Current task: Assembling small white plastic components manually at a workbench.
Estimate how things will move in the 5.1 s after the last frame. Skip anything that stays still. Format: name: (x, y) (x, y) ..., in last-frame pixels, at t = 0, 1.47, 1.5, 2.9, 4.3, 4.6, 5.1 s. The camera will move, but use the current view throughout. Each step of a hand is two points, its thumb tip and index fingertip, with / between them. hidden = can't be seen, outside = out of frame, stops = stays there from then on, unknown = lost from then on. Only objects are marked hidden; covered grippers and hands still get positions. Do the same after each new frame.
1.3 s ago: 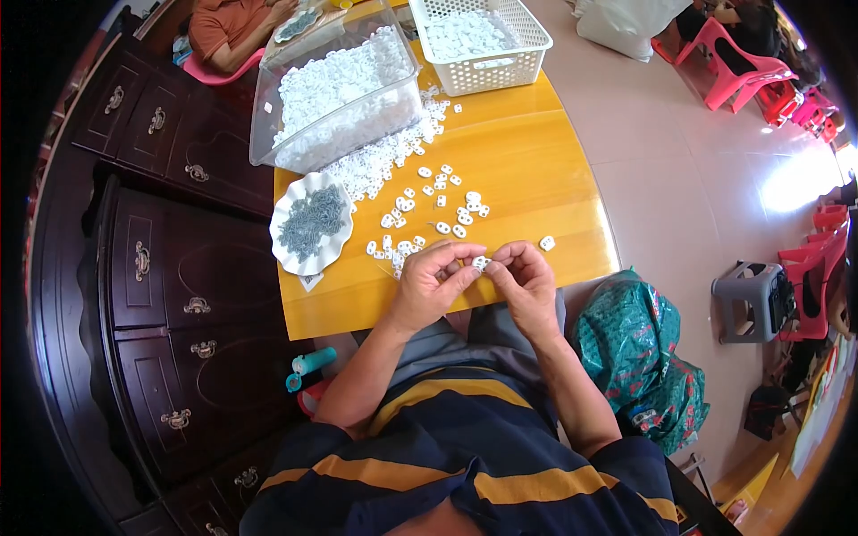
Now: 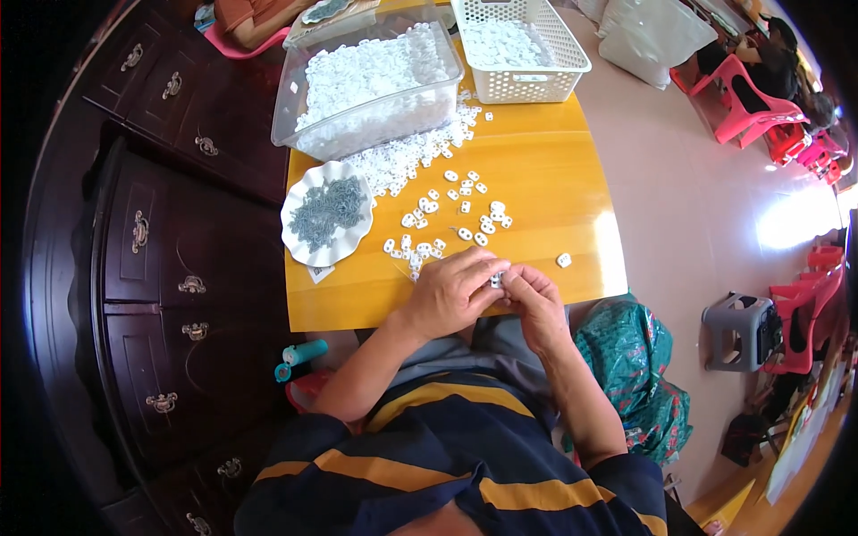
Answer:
white plastic cord lock: (496, 280) (477, 300) (478, 300) (568, 256) stops
left hand: (499, 288)/(504, 265) (487, 314)/(486, 287) (487, 314)/(486, 287) (454, 231)/(454, 223) (468, 293)/(462, 290) (466, 286)/(456, 286) (432, 274)/(432, 281)
right hand: (508, 275)/(499, 278) (497, 297)/(481, 302) (496, 296)/(481, 302) (573, 260)/(580, 272) (478, 294)/(470, 301) (474, 296)/(473, 299) (472, 264)/(475, 262)

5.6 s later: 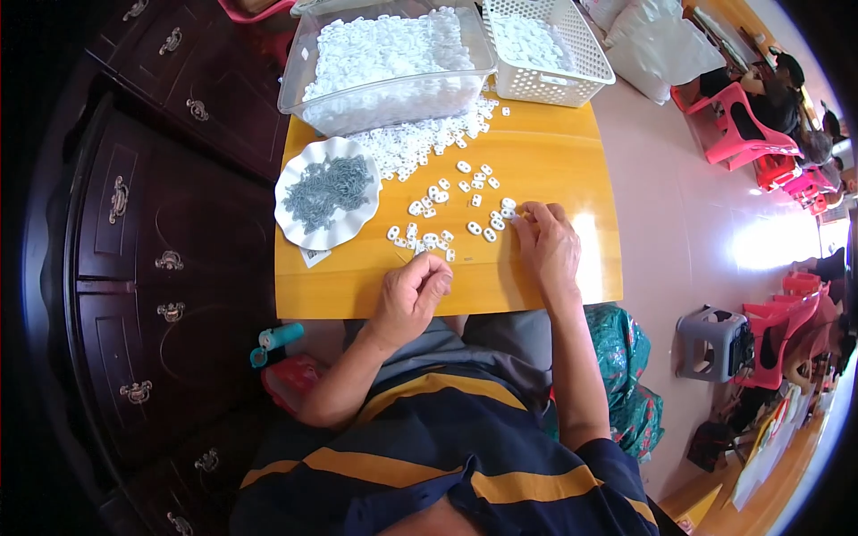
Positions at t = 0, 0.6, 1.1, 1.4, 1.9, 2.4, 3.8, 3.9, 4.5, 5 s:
small white plastic insert: (516, 214) (517, 218) (513, 232) (489, 267) (481, 275) (482, 276) (485, 274) (485, 273) (510, 264) (533, 263)
left hand: (447, 273)/(444, 278) (452, 274)/(448, 277) (458, 268)/(453, 270) (472, 259)/(468, 264) (473, 267)/(469, 271) (474, 269)/(469, 272) (479, 270)/(473, 273) (478, 270)/(472, 272) (481, 256)/(481, 244) (491, 264)/(497, 244)
right hand: (522, 220)/(526, 212) (515, 221)/(523, 220) (515, 237)/(521, 235) (497, 268)/(496, 263) (483, 281)/(482, 268) (485, 280)/(484, 271) (483, 278)/(484, 272) (483, 276)/(484, 273) (513, 269)/(512, 263) (537, 266)/(535, 258)

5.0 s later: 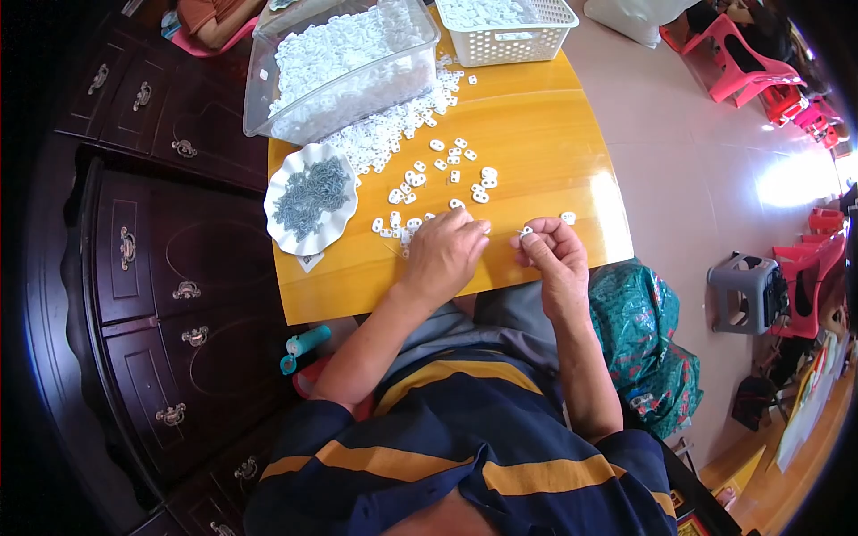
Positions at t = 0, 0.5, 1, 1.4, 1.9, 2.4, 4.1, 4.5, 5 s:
small white plastic insert: (526, 232) (529, 231) (531, 229) (529, 227) (514, 232) (507, 238) (486, 250) hidden hidden
white oval two-hole plastic housing: (483, 221) (492, 232) (498, 227) (499, 230) (489, 232) (489, 237) (487, 245) (490, 250) (511, 238)
left hand: (483, 240)/(486, 218) (489, 239)/(483, 230) (495, 237)/(495, 220) (498, 234)/(496, 219) (492, 240)/(494, 222) (492, 246)/(494, 227) (493, 257)/(496, 230) (496, 256)/(500, 234) (459, 251)/(457, 229)
right hand: (529, 235)/(528, 227) (533, 234)/(532, 227) (536, 232)/(533, 224) (534, 231)/(532, 223) (518, 235)/(516, 229) (510, 242)/(509, 235) (507, 239)/(489, 244) (502, 242)/(492, 253) (522, 234)/(520, 239)

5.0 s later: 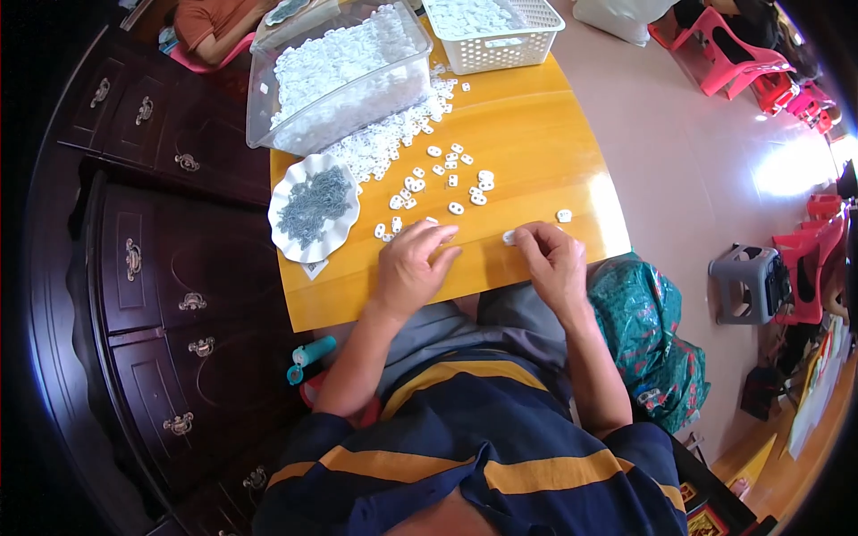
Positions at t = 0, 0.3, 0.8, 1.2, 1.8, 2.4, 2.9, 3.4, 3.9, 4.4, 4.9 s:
white oval two-hole plastic housing: (509, 237) (534, 226) stops
small white plastic insert: hidden hidden hidden (440, 238) (446, 243) (453, 249) (454, 244) (447, 253) (451, 251) (463, 252) (463, 255)
left hand: (460, 253)/(457, 232) (452, 243)/(449, 236) (451, 253)/(445, 253) (399, 251)/(397, 248) (397, 247)/(397, 242) (446, 254)/(443, 249) (442, 249)/(440, 245) (441, 249)/(438, 246) (447, 250)/(443, 240) (445, 256)/(442, 238) (452, 259)/(450, 242)
right hand: (520, 233)/(519, 239) (542, 218)/(549, 221) (473, 226)/(480, 224) (446, 240)/(454, 235) (447, 248)/(455, 240) (456, 245)/(454, 244) (463, 239)/(457, 243) (453, 255)/(448, 250) (460, 251)/(456, 253) (469, 249)/(464, 252) (469, 253)/(466, 255)

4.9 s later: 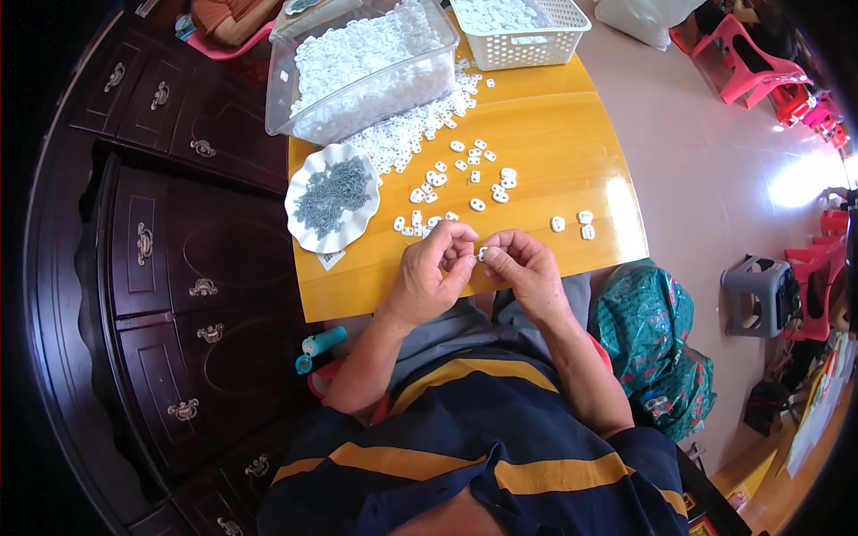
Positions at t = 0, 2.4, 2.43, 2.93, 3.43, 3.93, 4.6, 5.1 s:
small white plastic insert: (483, 252) (536, 207) (533, 207) (520, 218) (504, 237) stops
white oval two-hole plastic housing: (477, 204) (534, 254) (532, 253) (508, 241) (484, 230) (493, 237) (477, 232) (479, 231)
left hand: (471, 255)/(471, 239) (532, 257)/(530, 248) (534, 260)/(531, 252) (523, 280)/(530, 270) (481, 240)/(484, 218) (490, 246)/(493, 224) (479, 239)/(481, 225) (477, 235)/(479, 228)
right hand: (488, 250)/(485, 252) (543, 207)/(540, 206) (542, 208)/(539, 206) (530, 217)/(526, 215) (511, 236)/(509, 233) stops

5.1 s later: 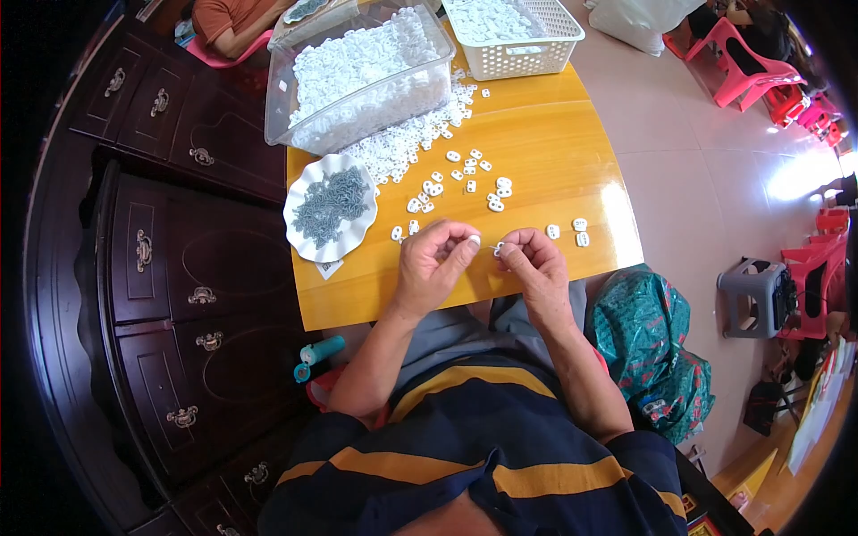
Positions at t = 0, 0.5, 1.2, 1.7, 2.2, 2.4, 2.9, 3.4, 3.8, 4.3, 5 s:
small white plastic insert: (499, 248) (497, 248) (495, 249) (490, 255) (487, 264) (487, 262) (485, 263) (487, 260) (487, 259) (484, 257) hidden
white oval two-hole plastic housing: (475, 240) (480, 242) (484, 242) (490, 246) (488, 252) stops
left hand: (473, 244)/(475, 237) (474, 244)/(479, 235) (476, 243)/(481, 231) (484, 246)/(485, 234) (484, 248)/(488, 242) (484, 247)/(488, 242) (480, 249)/(486, 245) (491, 263)/(492, 241) (493, 267)/(494, 238) (490, 264)/(491, 240) (492, 265)/(493, 245)

